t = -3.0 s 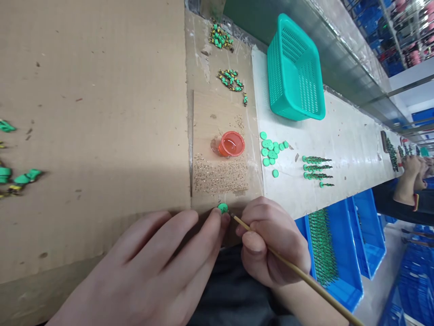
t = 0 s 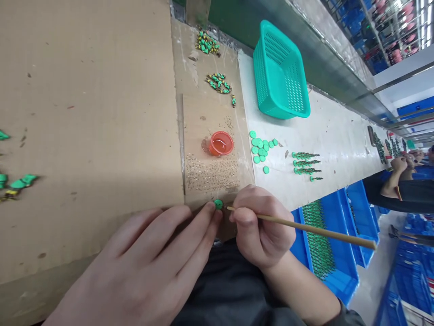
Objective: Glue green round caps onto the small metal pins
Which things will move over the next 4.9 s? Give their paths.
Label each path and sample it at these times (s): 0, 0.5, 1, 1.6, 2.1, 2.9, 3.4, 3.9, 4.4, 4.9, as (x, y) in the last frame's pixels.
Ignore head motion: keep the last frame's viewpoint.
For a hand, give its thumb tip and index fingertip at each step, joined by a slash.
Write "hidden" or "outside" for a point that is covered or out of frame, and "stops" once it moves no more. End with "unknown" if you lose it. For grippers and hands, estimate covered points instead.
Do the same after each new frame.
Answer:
wooden glue applicator stick: (298, 226) (297, 230) (329, 215) (316, 206) (313, 238) (311, 241) (288, 230) (319, 197) (298, 200) (281, 199)
small green and gold pin: hidden hidden hidden hidden hidden hidden (206, 233) (224, 206) (225, 206) (227, 208)
right hand: (237, 211)/(230, 222) (230, 214)/(226, 224) (281, 205)/(264, 214) (295, 203)/(274, 213) (294, 215)/(271, 222) (286, 219)/(267, 228) (285, 209)/(278, 192) (298, 203)/(328, 187) (286, 207)/(288, 207) (268, 209)/(259, 211)

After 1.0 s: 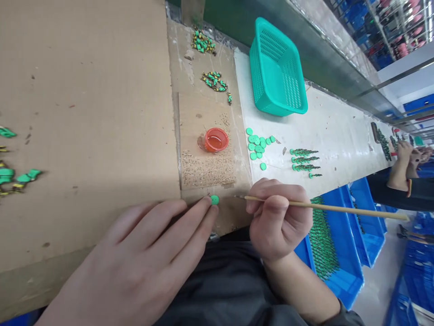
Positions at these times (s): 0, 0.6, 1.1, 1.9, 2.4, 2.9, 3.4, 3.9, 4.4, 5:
wooden glue applicator stick: (319, 206) (310, 201) (307, 232) (305, 235) (283, 224) (311, 191) (292, 194) (277, 194) (299, 187) (273, 177)
small green and gold pin: hidden hidden hidden hidden (198, 225) (219, 201) (220, 201) (223, 203) stops
left hand: (191, 242)/(216, 213) (208, 230)/(219, 219) unknown
right hand: (271, 198)/(257, 207) (287, 197)/(268, 208) (287, 209)/(265, 216) (279, 213)/(261, 222) (280, 204)/(272, 186) (291, 197)/(319, 180) (279, 201)/(280, 201) (263, 205)/(254, 207) (260, 209)/(253, 217) (238, 202)/(235, 215)

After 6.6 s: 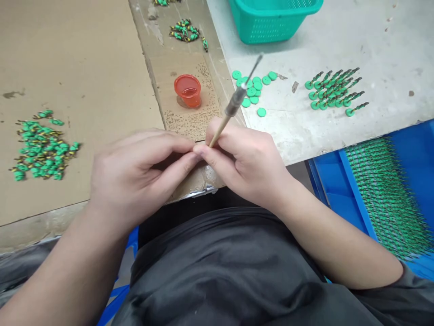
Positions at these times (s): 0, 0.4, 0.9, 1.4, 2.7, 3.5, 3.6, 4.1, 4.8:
wooden glue applicator stick: (232, 107) (262, 94) (256, 91) (229, 94) (292, 115) (291, 122) (316, 144) (378, 188) hidden
green round cap: (206, 154) (206, 154) (208, 153) (205, 155) (215, 183) (230, 202) (241, 175) hidden hidden
small green and gold pin: (205, 153) (204, 153) (204, 151) (204, 152) (206, 177) (219, 193) (236, 164) hidden hidden
left hand: (197, 148)/(197, 155) (195, 152)/(202, 155) (204, 154)/(205, 153) (201, 150)/(199, 158) (186, 165)/(208, 173) (197, 162)/(197, 200) (223, 146)/(218, 167) (383, 85)/(359, 97) (277, 75)/(263, 67)
right hand: (195, 147)/(196, 155) (208, 128)/(219, 150) (210, 129)/(225, 151) (196, 140)/(198, 151) (246, 128)/(252, 145) (249, 135)/(252, 155) (275, 151)/(269, 172) (364, 184)/(348, 200) unknown

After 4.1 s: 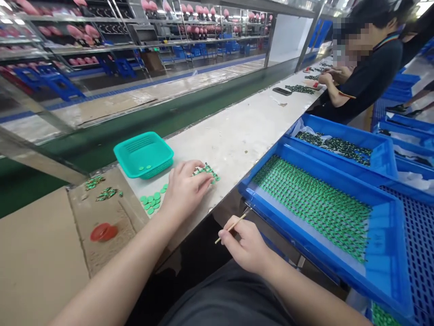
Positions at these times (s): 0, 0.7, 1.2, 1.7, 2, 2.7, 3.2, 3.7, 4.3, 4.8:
wooden glue applicator stick: (234, 225) (221, 204) (182, 218) (136, 231) (126, 222) (89, 212) (83, 215) (81, 215) (77, 217) (117, 234)
green round cap: hidden hidden hidden (114, 280) (114, 278) (130, 274) (134, 274) (133, 274) (133, 274) (137, 270)
left hand: (208, 176)/(209, 180) (172, 188)/(164, 187) (118, 270)/(128, 271) (107, 287)/(110, 291) (108, 286)/(115, 284) (117, 309)/(126, 291) (123, 311)/(129, 289) (123, 307)/(128, 288) (122, 308)/(130, 288) (126, 319)/(132, 287)
right hand: (219, 231)/(223, 243) (218, 215)/(207, 207) (179, 214)/(174, 224) (116, 239)/(121, 246) (112, 238)/(111, 244) (78, 238)/(89, 243) (77, 240)/(87, 248) (76, 240)/(86, 249) (73, 241)/(83, 249) (105, 256)/(109, 263)

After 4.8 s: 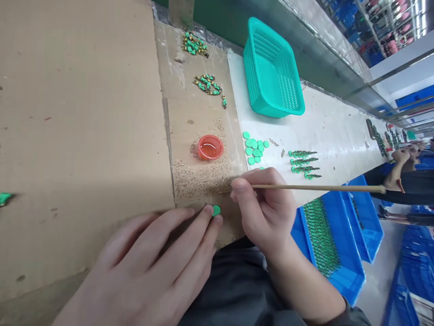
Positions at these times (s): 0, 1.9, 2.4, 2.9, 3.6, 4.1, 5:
wooden glue applicator stick: (302, 187) (321, 225) (268, 111) (258, 108) (315, 136) (270, 144) (296, 229)
left hand: (195, 257)/(221, 233) (204, 263)/(220, 232) (201, 263)/(214, 229) (201, 263)/(215, 229) (202, 261)/(216, 228) stops
right hand: (232, 185)/(236, 199) (241, 205)/(241, 219) (203, 124)/(216, 152) (200, 127)/(216, 153) (237, 140)/(242, 165) (227, 149)/(234, 171) (223, 215)/(228, 232)

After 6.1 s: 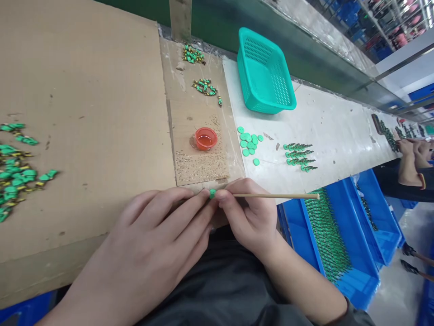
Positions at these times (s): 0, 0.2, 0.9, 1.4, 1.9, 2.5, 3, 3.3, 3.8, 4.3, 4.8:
wooden glue applicator stick: (268, 196) (266, 198) (294, 196) (285, 231) (289, 245) (287, 247) (290, 245) (269, 242) (268, 173) (261, 180) (269, 175)
green round cap: (212, 193) (211, 193) (210, 203) (203, 200) (203, 200) (203, 200) (203, 200) (203, 200) (203, 200) (204, 197) (209, 199)
small green and gold pin: hidden hidden hidden hidden hidden (223, 260) (226, 255) (208, 233) (210, 197) (212, 198) (214, 201)
left hand: (204, 226)/(217, 205) (207, 225)/(216, 204) (205, 232)/(208, 226) unknown
right hand: (217, 192)/(222, 207) (214, 195)/(222, 210) (252, 193)/(250, 203) (248, 203)/(238, 207) (248, 213)/(228, 216) (225, 254)/(233, 249) (226, 255)/(240, 240) (250, 219)/(249, 192) (256, 187)/(259, 184) (246, 193)/(243, 199) (233, 203)/(230, 210)

